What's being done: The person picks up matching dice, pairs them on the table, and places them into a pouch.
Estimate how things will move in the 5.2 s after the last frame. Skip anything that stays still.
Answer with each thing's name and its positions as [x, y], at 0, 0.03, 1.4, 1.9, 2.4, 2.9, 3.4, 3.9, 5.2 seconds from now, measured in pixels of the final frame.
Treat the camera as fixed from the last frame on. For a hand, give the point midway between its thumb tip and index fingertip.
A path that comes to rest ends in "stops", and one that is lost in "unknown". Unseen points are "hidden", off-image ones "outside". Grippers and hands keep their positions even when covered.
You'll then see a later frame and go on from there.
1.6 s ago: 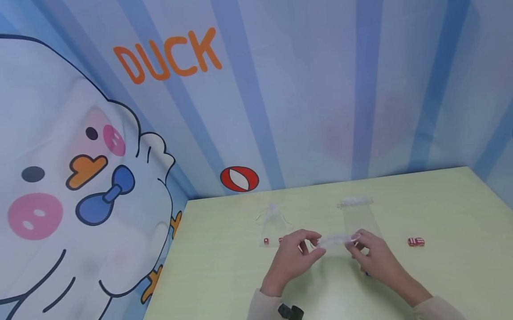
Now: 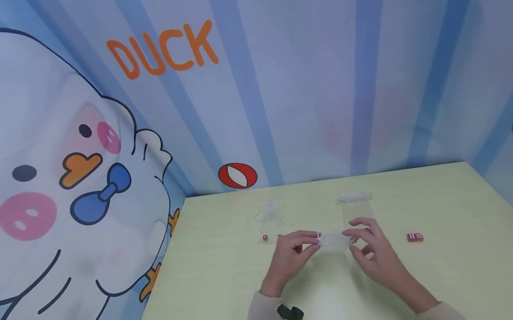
blue die: hidden hidden [374, 268] [374, 267] [375, 262] [359, 236] [341, 238] [323, 251] [323, 251]
blue die: hidden hidden [367, 267] [367, 267] [367, 267] [367, 267] [367, 267] [367, 267] [363, 252]
right hand: [340, 232] [339, 233] [352, 226] [362, 258] [362, 256] [349, 233] [334, 226] [353, 230] [351, 245]

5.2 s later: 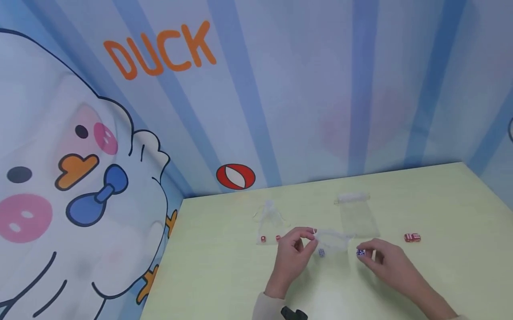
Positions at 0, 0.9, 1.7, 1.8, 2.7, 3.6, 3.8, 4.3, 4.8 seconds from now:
sheer white drawstring pouch: [332, 244] [330, 243] [329, 243] [328, 243] [324, 238] [312, 228] [311, 227] [311, 222] [311, 219]
blue die: [321, 252] [322, 251] [321, 251] [320, 251] [321, 247] [316, 243] [315, 242] [310, 237] [306, 233]
blue die: [361, 252] [337, 245] [330, 248] [329, 248] [329, 243] [322, 236] [322, 236] [315, 232] [314, 229]
left hand: [311, 234] [313, 234] [310, 234] [308, 233] [282, 222] [300, 225] [309, 234] [307, 234] [309, 223]
right hand: [349, 245] [331, 234] [343, 232] [344, 231] [356, 231] [335, 228] [339, 232] [356, 244] [376, 244]

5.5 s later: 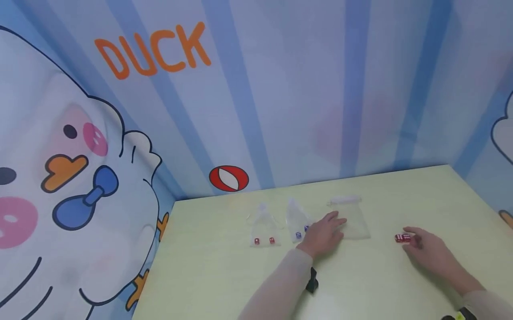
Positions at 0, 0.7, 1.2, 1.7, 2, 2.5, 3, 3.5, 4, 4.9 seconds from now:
sheer white drawstring pouch: [350, 218] [350, 218] [350, 218] [350, 218] [350, 218] [350, 218] [350, 218] [350, 218] [350, 218] [355, 230]
red die with white pips: [406, 237] [370, 251] [348, 275] stops
red die with white pips: [399, 238] [399, 238] [399, 238] [399, 238] [399, 238] [399, 238] [398, 239] [369, 256] [352, 273] [352, 273]
left hand: [337, 221] [336, 223] [335, 223] [335, 223] [335, 224] [335, 224] [334, 223] [335, 223] [335, 224] [337, 232]
right hand: [392, 232] [359, 245] [339, 269] [336, 265] [351, 249] [380, 230] [385, 234] [358, 250] [342, 267] [357, 224]

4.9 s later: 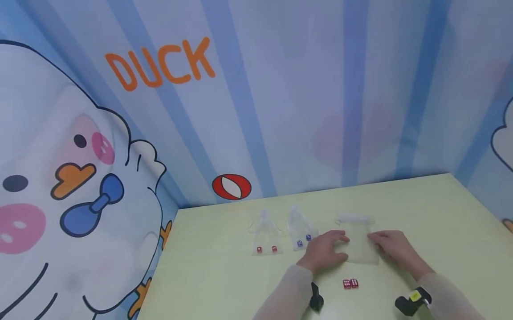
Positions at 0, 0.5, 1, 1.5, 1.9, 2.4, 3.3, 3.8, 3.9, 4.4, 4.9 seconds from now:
sheer white drawstring pouch: [358, 238] [354, 239] [348, 243] stops
red die with white pips: [354, 284] [354, 284] [354, 284] [354, 284] [354, 284] [354, 284] [355, 281] [356, 281] [356, 280] [352, 250] [352, 229]
left hand: [340, 241] [328, 227] [326, 230] stops
right hand: [360, 232] [358, 227] [352, 234] [346, 236] [346, 234] [352, 253] [343, 274] [344, 272] [343, 272] [342, 245] [342, 225]

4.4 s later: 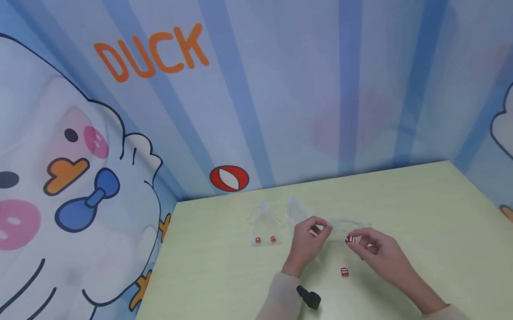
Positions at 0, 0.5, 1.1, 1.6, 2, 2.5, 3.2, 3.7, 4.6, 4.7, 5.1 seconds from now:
red die with white pips: [350, 239] [351, 219] [347, 228] [344, 236] stops
right hand: [340, 235] [340, 215] [342, 213] [340, 225] [341, 226] [341, 227] [341, 227] [341, 227] [342, 226] [343, 227] [344, 233]

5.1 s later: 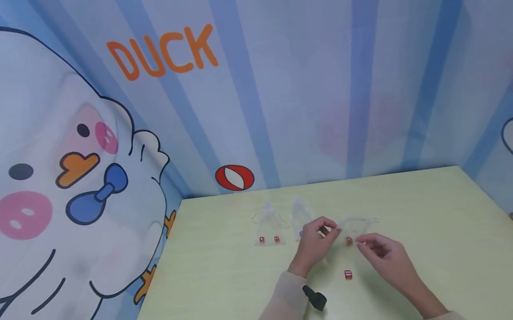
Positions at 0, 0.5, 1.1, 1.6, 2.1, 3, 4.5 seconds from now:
sheer white drawstring pouch: [354, 232] [353, 232] [353, 232] [352, 231] [350, 233] [350, 232] [357, 249]
red die with white pips: [348, 274] [348, 274] [348, 273] [348, 253] [357, 222] [350, 241] [351, 243]
red die with white pips: [349, 240] [349, 240] [349, 241] [348, 240] [348, 241] [339, 243] [340, 245]
left hand: [333, 223] [331, 223] [331, 224] [332, 223] [332, 224] [327, 220] [340, 238]
right hand: [348, 236] [339, 255] [340, 266] [339, 248] [347, 217] [360, 218] [368, 221]

